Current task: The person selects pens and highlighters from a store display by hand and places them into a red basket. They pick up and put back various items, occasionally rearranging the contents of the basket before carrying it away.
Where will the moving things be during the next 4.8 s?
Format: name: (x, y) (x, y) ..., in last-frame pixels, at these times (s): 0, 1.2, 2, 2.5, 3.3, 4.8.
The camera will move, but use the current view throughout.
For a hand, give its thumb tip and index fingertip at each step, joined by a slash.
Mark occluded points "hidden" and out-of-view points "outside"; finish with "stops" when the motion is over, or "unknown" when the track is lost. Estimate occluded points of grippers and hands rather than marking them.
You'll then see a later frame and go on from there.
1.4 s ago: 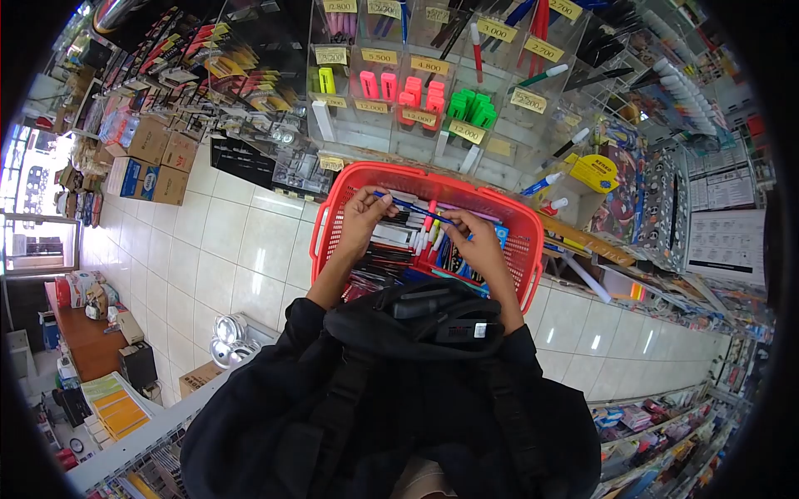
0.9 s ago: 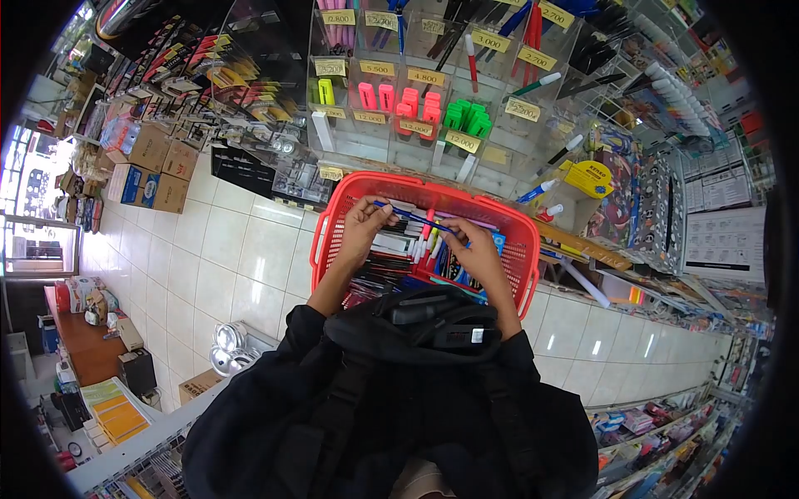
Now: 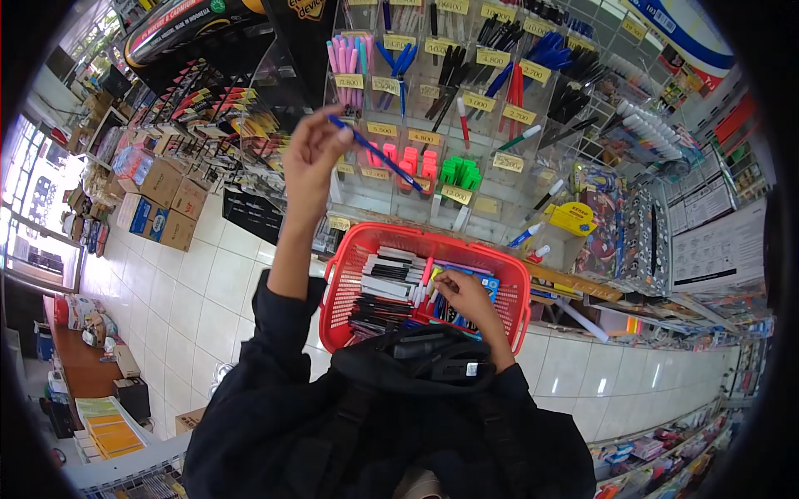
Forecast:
red pen: hidden hidden (417, 271) (413, 261) (410, 259) (415, 111)
left hand: (349, 134)/(342, 113) (501, 52)/(505, 38) (404, 269)/(408, 262) (383, 255)/(386, 247) (384, 255)/(387, 247) (402, 97)/(395, 80)
right hand: (438, 285)/(440, 280) (445, 310)/(447, 303) (436, 279)/(437, 274) (442, 273)/(442, 265) (442, 274)/(443, 267) (435, 293)/(444, 296)

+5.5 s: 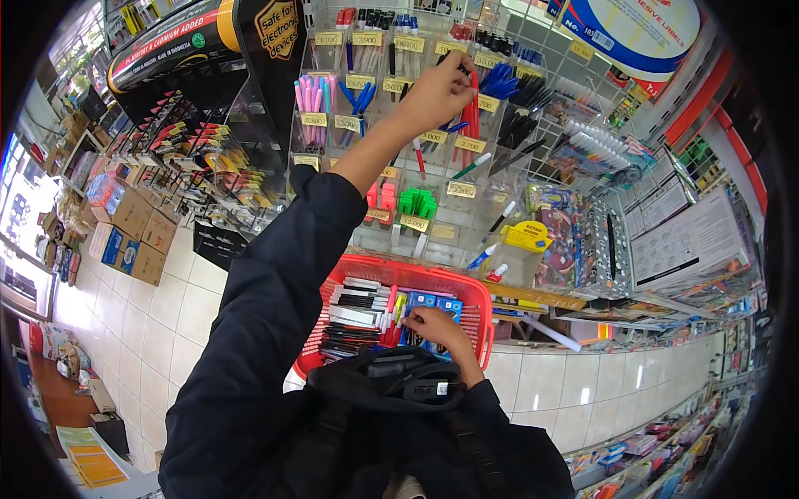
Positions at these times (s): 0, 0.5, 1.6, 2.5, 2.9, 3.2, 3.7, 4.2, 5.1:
red pen: (474, 90) (469, 110) hidden hidden hidden hidden hidden hidden hidden
teal pen: hidden hidden (390, 321) (374, 290) (374, 290) (373, 289) (338, 224) (305, 82) hidden
left hand: (474, 93)/(468, 69) (466, 104)/(464, 88) (384, 327)/(387, 320) (346, 288)/(348, 280) (347, 288)/(350, 281) (347, 288)/(349, 282) (316, 214)/(314, 208) (296, 68)/(293, 62) (323, 95)/(331, 82)
right hand: (404, 322)/(412, 323) (404, 322)/(413, 322) (401, 327)/(399, 321) (405, 300)/(404, 293) (405, 298)/(404, 291) (406, 296)/(403, 288) (398, 307)/(399, 303) (402, 314)/(404, 311) (400, 318)/(403, 314)

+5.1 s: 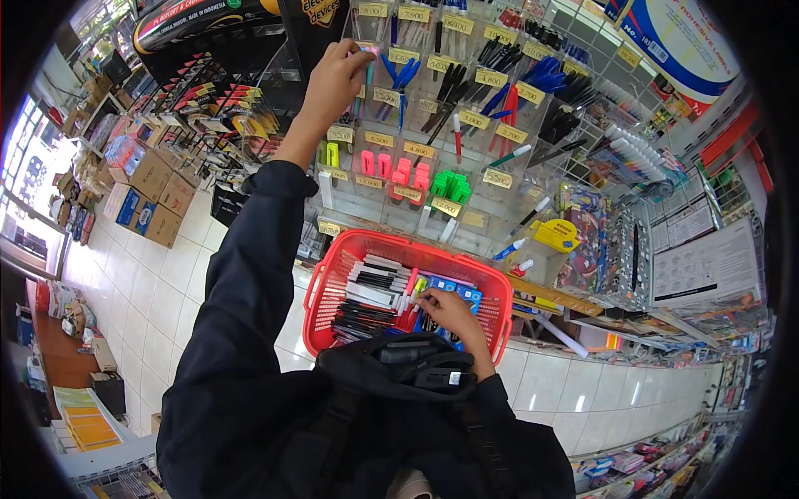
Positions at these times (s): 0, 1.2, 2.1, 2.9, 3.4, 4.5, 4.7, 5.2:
red pen: hidden hidden (407, 270) (404, 265) (404, 265) (527, 92) (521, 87) (530, 134)
left hand: (365, 66)/(374, 52) (414, 333)/(419, 324) (387, 262)/(390, 263) (371, 253)/(376, 247) (371, 253)/(375, 245) (533, 80)/(530, 56) (531, 77)/(528, 56) (515, 97)/(521, 86)
right hand: (420, 303)/(423, 298) (425, 337)/(427, 335) (440, 279)/(442, 271) (443, 272)/(442, 278) (444, 272)/(444, 276) (426, 292)/(429, 292) (426, 294)/(428, 293) (422, 307)/(428, 305)

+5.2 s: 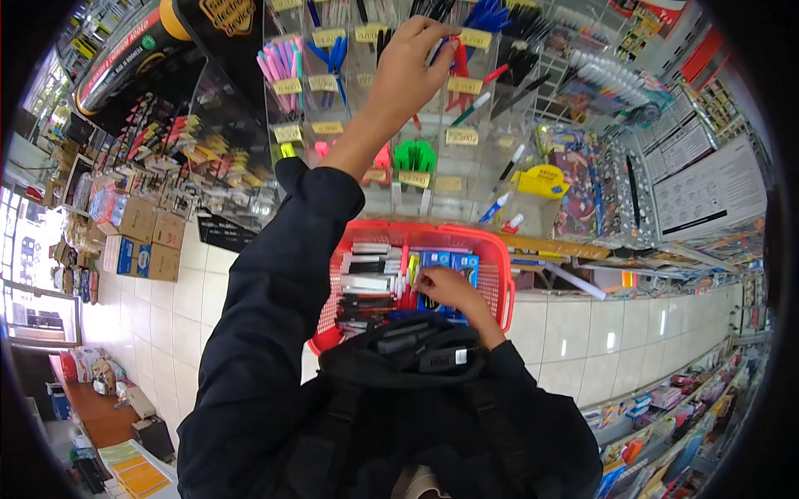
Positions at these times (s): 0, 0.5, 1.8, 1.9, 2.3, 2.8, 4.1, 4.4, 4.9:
dark blue pen: hidden hidden (390, 249) (389, 248) (385, 249) (329, 140) hidden hidden hidden
light blue pen: hidden hidden hidden hidden hidden hidden hidden (414, 294) (392, 250)
left hand: (451, 45)/(455, 32) (407, 284)/(412, 278) (367, 253)/(368, 243) (367, 253)/(367, 244) (364, 249)/(367, 242) (304, 129)/(304, 117) (431, 281)/(439, 270) (409, 299)/(414, 290) (361, 250)/(363, 245)
right hand: (417, 287)/(423, 282) (434, 320)/(432, 311) (423, 250)/(421, 245) (423, 250)/(420, 245) (419, 257)/(418, 253) (411, 287)/(421, 284) (437, 315)/(436, 311) (420, 303)/(422, 298) (422, 256)/(421, 247)

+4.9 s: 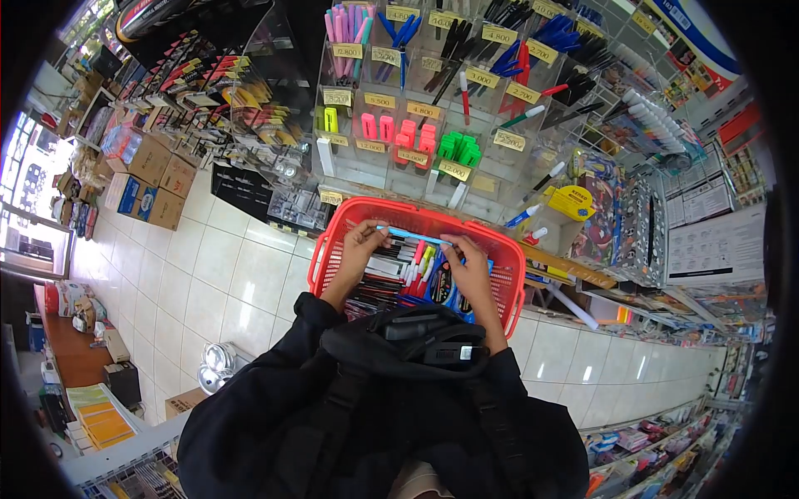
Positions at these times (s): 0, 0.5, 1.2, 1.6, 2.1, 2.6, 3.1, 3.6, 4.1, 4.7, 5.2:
light blue pen: (416, 236) (414, 235) (323, 98) (345, 4) hidden hidden hidden hidden hidden hidden hidden
dark blue pen: hidden hidden hidden hidden hidden hidden hidden hidden (427, 294) (420, 240) (412, 238)
left hand: (384, 230)/(387, 225) (382, 230)/(385, 222) (297, 87)/(295, 73) outside (353, 23)/(363, 8) (346, 7)/outside (361, 11)/outside (424, 232)/(428, 227) (422, 298)/(429, 288) (392, 238)/(393, 234) (389, 235)/(392, 230)
right hand: (445, 248)/(445, 239) (446, 248)/(448, 238) (438, 255)/(438, 251) (437, 261)/(438, 256) (435, 265)/(437, 259) (436, 267)/(439, 260) (437, 268)/(440, 263) (443, 311)/(444, 305) (438, 299)/(439, 295) (447, 247)/(448, 237) (448, 245)/(448, 239)

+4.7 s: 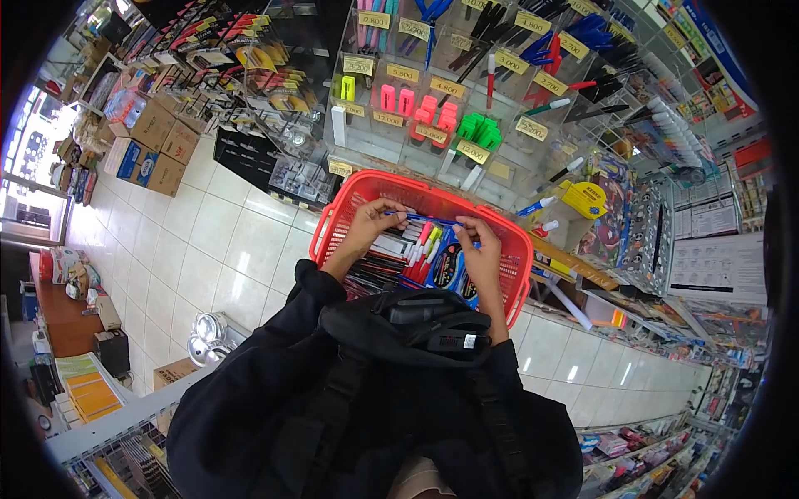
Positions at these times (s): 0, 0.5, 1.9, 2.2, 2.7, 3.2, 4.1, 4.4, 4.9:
dark blue pen: (431, 220) (422, 217) (548, 41) hidden hidden hidden hidden hidden hidden
dark blue pen: hidden hidden hidden hidden hidden (440, 248) (427, 219) stops
left hand: (401, 215)/(403, 211) (399, 212)/(402, 207) (553, 31)/(564, 20) (545, 36)/(550, 29) (428, 277)/(431, 270) (421, 256)/(426, 250) (396, 211)/(400, 203) (397, 211)/(401, 203) (405, 216)/(411, 209)
right hand: (458, 230)/(459, 220) (459, 228)/(459, 222) (436, 270)/(451, 278) (439, 280)/(450, 281) (442, 298)/(448, 293) (453, 243)/(456, 242) (454, 233)/(458, 227) (454, 234)/(459, 227) (450, 240)/(457, 232)

